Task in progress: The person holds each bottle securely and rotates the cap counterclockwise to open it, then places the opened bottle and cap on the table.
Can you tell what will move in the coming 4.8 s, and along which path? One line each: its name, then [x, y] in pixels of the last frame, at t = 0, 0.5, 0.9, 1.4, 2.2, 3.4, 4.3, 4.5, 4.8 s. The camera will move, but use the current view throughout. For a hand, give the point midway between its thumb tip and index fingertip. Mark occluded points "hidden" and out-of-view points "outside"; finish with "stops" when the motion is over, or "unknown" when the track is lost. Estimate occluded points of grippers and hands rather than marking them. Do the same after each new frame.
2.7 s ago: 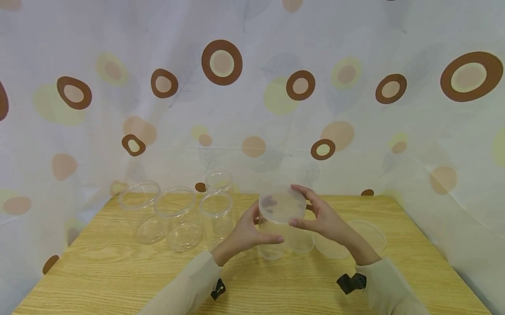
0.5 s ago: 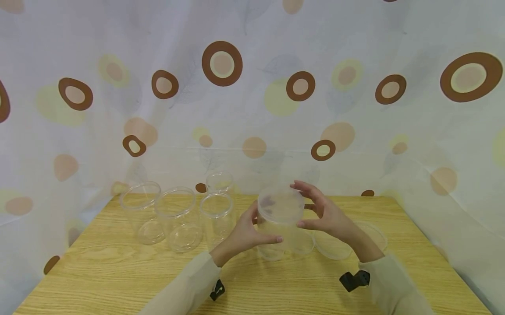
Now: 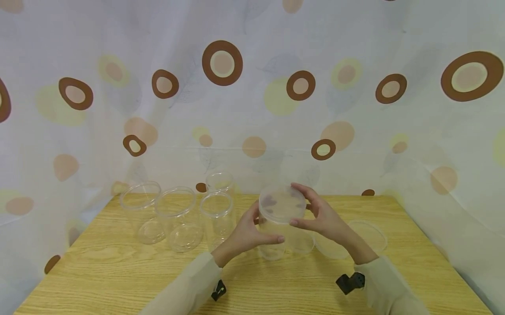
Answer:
wide clear plastic jar: [280, 224] [281, 228] [281, 227] [278, 223] [280, 229] [275, 223] [272, 212] stops
wide translucent screw lid: [282, 205] [285, 209] [285, 209] [280, 204] [285, 210] [309, 190] [312, 188] [316, 192] [316, 195]
left hand: [285, 213] [286, 218] [286, 218] [282, 212] [285, 220] [278, 213] [276, 201] stops
right hand: [295, 201] [298, 202] [299, 201] [296, 201] [299, 203] [318, 187] [322, 187] [321, 190] [319, 193]

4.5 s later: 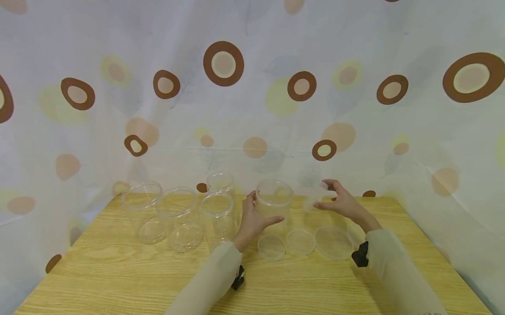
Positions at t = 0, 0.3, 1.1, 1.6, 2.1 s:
wide translucent screw lid: [316, 192] [317, 195] [313, 201] [314, 211] [316, 214]
right hand: [322, 191] [320, 194] [311, 198] [309, 207] [311, 206]

